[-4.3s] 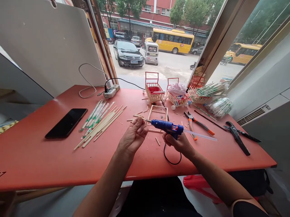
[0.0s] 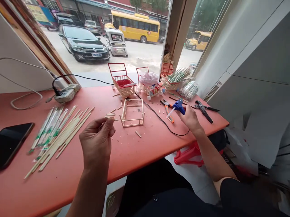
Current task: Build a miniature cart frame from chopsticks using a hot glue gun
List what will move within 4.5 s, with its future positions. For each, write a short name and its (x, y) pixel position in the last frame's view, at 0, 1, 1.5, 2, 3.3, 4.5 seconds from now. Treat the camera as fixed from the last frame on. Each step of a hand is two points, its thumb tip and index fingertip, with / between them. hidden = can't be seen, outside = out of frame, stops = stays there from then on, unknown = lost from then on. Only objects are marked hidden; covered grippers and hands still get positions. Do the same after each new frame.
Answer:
short chopstick piece: (110, 118) (104, 124) (107, 127) (77, 123) (112, 125) (130, 109)
left hand: (118, 117)/(108, 119) (109, 124)/(105, 125) (114, 124)/(105, 130) (89, 120)/(81, 130) (118, 126)/(114, 128) (133, 112)/(134, 113)
right hand: (175, 109)/(181, 108) (151, 120)/(151, 119) (127, 150)/(123, 128) (140, 178)/(144, 180) (144, 121)/(140, 118) (138, 104)/(144, 110)

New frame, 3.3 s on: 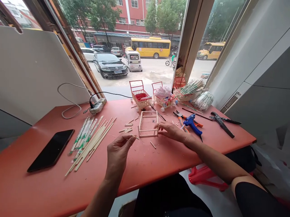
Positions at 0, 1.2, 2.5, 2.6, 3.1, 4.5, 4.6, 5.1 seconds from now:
short chopstick piece: (132, 136) (147, 122) stops
left hand: (137, 137)/(133, 139) (150, 125)/(150, 125) (154, 125)/(152, 126) stops
right hand: (157, 133)/(154, 130) (154, 118)/(159, 123) (155, 120)/(160, 125) (155, 120)/(159, 125) stops

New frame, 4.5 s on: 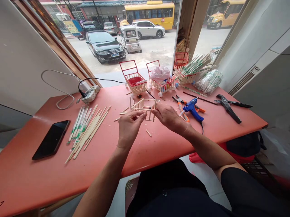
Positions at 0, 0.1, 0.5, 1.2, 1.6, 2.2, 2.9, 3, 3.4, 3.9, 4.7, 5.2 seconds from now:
chopstick cart frame: (144, 108) (144, 108) (143, 109) (143, 109) (143, 110) (143, 110) (143, 110) (144, 109) (146, 108) (142, 111) (140, 116) (140, 118)
short chopstick piece: (141, 109) (141, 109) (141, 110) (141, 110) (141, 111) (141, 112) (141, 112) (141, 111) (144, 108) (140, 112) (139, 115) (138, 116)
left hand: (147, 113)/(146, 115) (147, 113)/(146, 115) (148, 114)/(147, 116) (148, 115)/(147, 117) (147, 115)/(146, 118) (147, 115)/(146, 118) (145, 116)/(146, 117) (143, 115)/(144, 116) (127, 109)/(127, 107) (144, 123)/(141, 122) (148, 121)/(147, 121) (149, 122)/(147, 122)
right hand: (148, 108)/(154, 114) (148, 108)/(154, 113) (148, 108)/(154, 114) (147, 109)/(153, 115) (148, 111)/(153, 115) (150, 111)/(152, 115) (151, 111)/(153, 115) (152, 110)/(154, 114) (155, 107)/(158, 111) (153, 110)/(156, 113) (151, 112)/(155, 116) (151, 113)/(155, 117)

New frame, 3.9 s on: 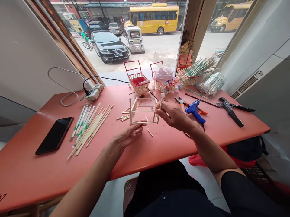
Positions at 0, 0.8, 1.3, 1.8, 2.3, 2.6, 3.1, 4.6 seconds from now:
chopstick cart frame: (145, 111) (143, 116) (143, 117) stops
short chopstick piece: (143, 112) (141, 114) (141, 116) stops
left hand: (146, 123)/(143, 122) (150, 120)/(150, 121) (151, 122)/(150, 122) (150, 122)/(149, 125) (149, 122)/(148, 126) (149, 122)/(148, 124) (149, 123)/(148, 125) (151, 122)/(147, 128)
right hand: (155, 110)/(158, 114) (154, 112)/(157, 116) (153, 114)/(158, 118) (152, 115)/(156, 119) (151, 116)/(156, 119) (150, 116)/(154, 118) (150, 118)/(156, 120) (145, 124)/(151, 121)

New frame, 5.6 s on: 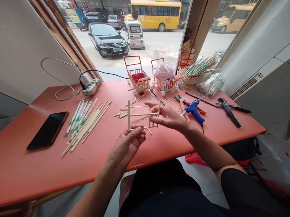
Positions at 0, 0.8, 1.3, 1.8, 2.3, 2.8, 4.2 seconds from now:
short chopstick piece: (141, 115) (144, 114) (144, 114) (144, 114) (145, 114) (148, 114) (148, 112)
left hand: (145, 127)/(141, 127) (148, 125)/(143, 125) (148, 127)/(144, 126) (148, 126)/(145, 125) (151, 137)/(148, 140) (147, 115)/(152, 111) (147, 114)/(151, 112)

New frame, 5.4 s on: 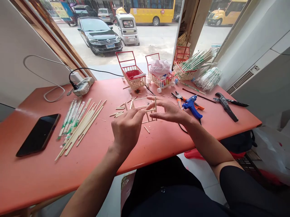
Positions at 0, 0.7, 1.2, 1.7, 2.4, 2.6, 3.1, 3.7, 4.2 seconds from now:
short chopstick piece: (142, 108) (142, 103) (139, 104) (140, 107) (141, 108) (141, 108) (139, 107) stops
left hand: (141, 112)/(145, 112) (136, 103)/(136, 109) (132, 105)/(134, 111) (134, 107)/(135, 113) (134, 108)/(136, 114) (135, 108)/(137, 113) (133, 107)/(135, 113) stops
right hand: (147, 117)/(147, 110) (148, 107)/(151, 104) (144, 112)/(141, 115) (140, 112)/(141, 115) (140, 114)/(142, 116) (140, 114)/(142, 116) (140, 114)/(139, 115) (141, 126)/(141, 122) (175, 125)/(170, 128)

